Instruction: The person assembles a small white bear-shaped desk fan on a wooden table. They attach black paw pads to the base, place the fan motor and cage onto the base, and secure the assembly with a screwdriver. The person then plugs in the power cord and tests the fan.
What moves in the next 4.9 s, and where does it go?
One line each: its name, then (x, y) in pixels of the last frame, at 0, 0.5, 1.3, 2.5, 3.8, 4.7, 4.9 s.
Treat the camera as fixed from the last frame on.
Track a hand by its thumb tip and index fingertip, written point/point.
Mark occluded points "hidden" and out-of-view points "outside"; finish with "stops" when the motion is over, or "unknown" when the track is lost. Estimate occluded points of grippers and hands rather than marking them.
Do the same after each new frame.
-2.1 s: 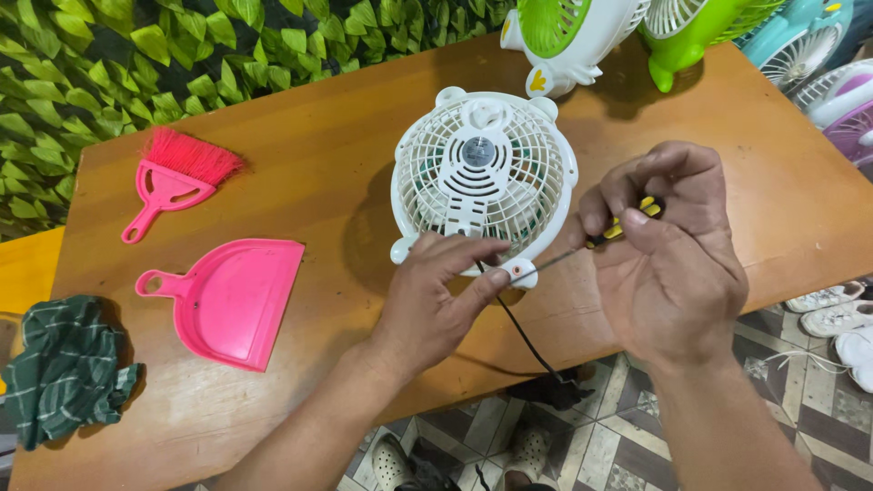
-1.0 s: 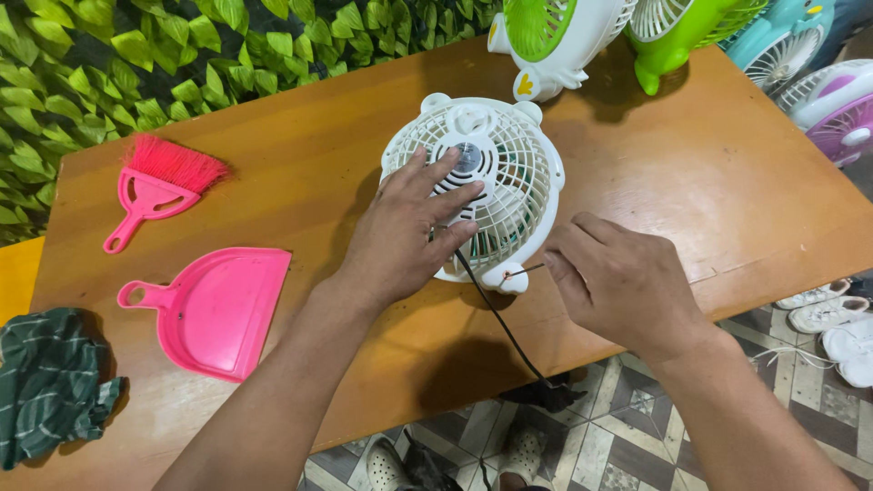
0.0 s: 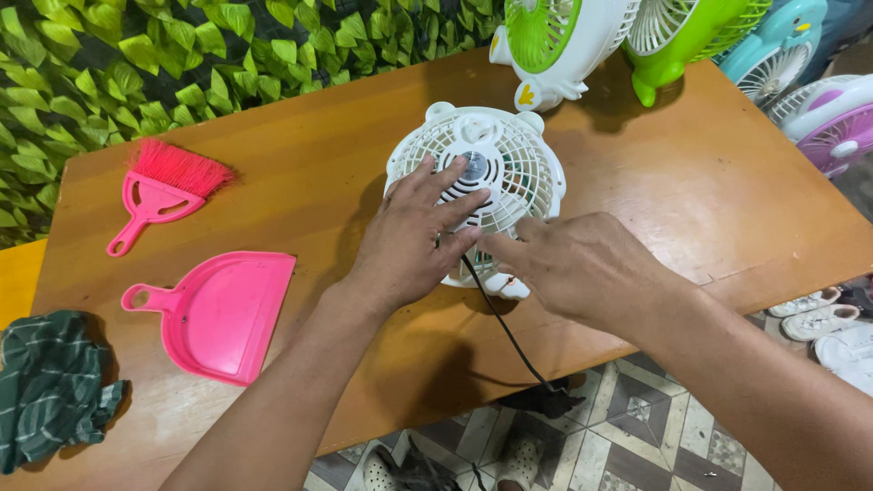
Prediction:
white bear-shaped desk fan: (475, 198) (475, 196) (475, 199) (475, 199) (481, 196) (502, 193) (502, 193)
yellow and black screwdriver: hidden hidden hidden (522, 262) (532, 247) (329, 297) (337, 285)
left hand: (474, 237)/(487, 197) (473, 232)/(490, 197) (466, 230)/(488, 199) (464, 239)/(487, 199) (417, 265)/(423, 224) (199, 320)/(195, 322) (229, 289)/(228, 290)
right hand: (524, 267)/(486, 235) (523, 267)/(487, 232) (526, 257)/(483, 225) (512, 268)/(539, 248) (518, 240)/(531, 221) (343, 299)/(341, 280) (319, 294)/(313, 268)

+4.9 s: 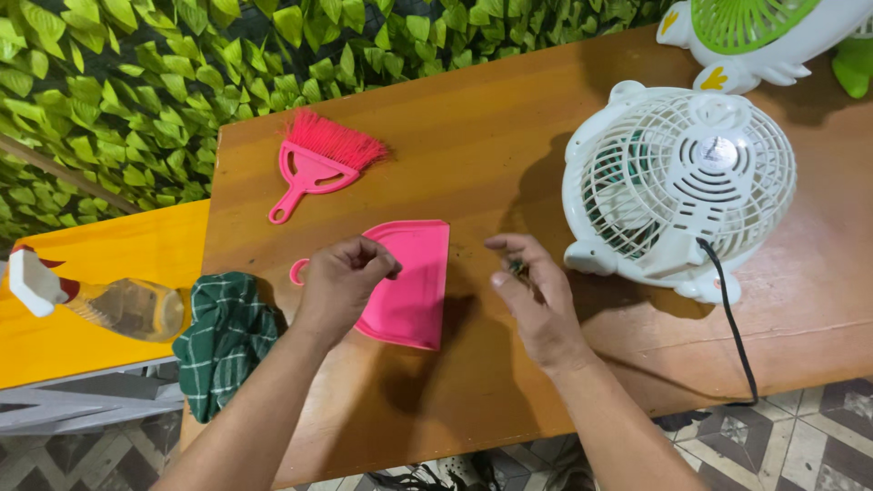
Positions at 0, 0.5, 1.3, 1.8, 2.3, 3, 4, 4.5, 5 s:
yellow and black screwdriver: (513, 266) (753, 238) (861, 171) (870, 175) outside outside outside outside outside
left hand: (393, 261)/(390, 262) (655, 202)/(639, 115) (790, 139)/(762, 79) (796, 140)/(763, 82) (794, 147)/(761, 87) (800, 147)/(765, 87) (798, 147)/(767, 88) (801, 150)/(771, 91) (799, 155)/(775, 95)
right hand: (494, 274)/(486, 247) (670, 207)/(677, 192) (817, 171)/(816, 157) (820, 178)/(817, 159) outside outside outside outside/(860, 124) outside/(828, 106)

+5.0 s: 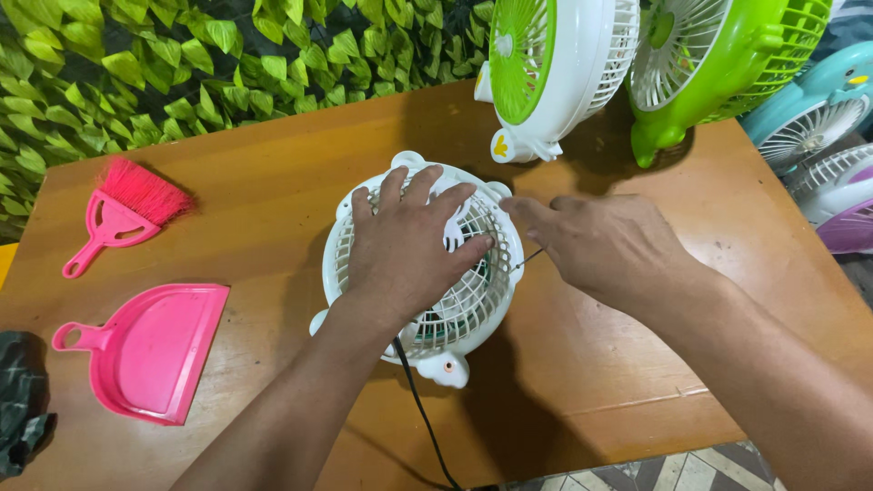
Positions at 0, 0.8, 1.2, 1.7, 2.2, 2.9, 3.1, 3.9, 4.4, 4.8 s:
white bear-shaped desk fan: (423, 263) (430, 259) (430, 260) (431, 258) (433, 257) (434, 258) (424, 263) (358, 295) (347, 337) (355, 369)
yellow and black screwdriver: (535, 254) (546, 253) (542, 257) (546, 256) (546, 253) (615, 212) (609, 245) (521, 275) stops
black power cord: (421, 411) (421, 411) (421, 411) (421, 411) (421, 411) (421, 411) (421, 411) (417, 357) (400, 346) (451, 298)
left hand: (484, 249)/(469, 189) (485, 245)/(472, 187) (485, 246)/(474, 185) (488, 242)/(475, 185) (486, 245)/(475, 184) (475, 234)/(452, 177) (431, 221)/(416, 177) (295, 225)/(318, 235) (268, 273)/(310, 279) (296, 326)/(325, 330)
right hand: (545, 236)/(510, 203) (551, 249)/(515, 203) (546, 244)/(507, 195) (553, 237)/(513, 186) (560, 242)/(509, 173) (630, 189)/(630, 161) (621, 239)/(629, 216) (419, 382)/(420, 358) (405, 343)/(415, 299) (427, 251)/(437, 235)

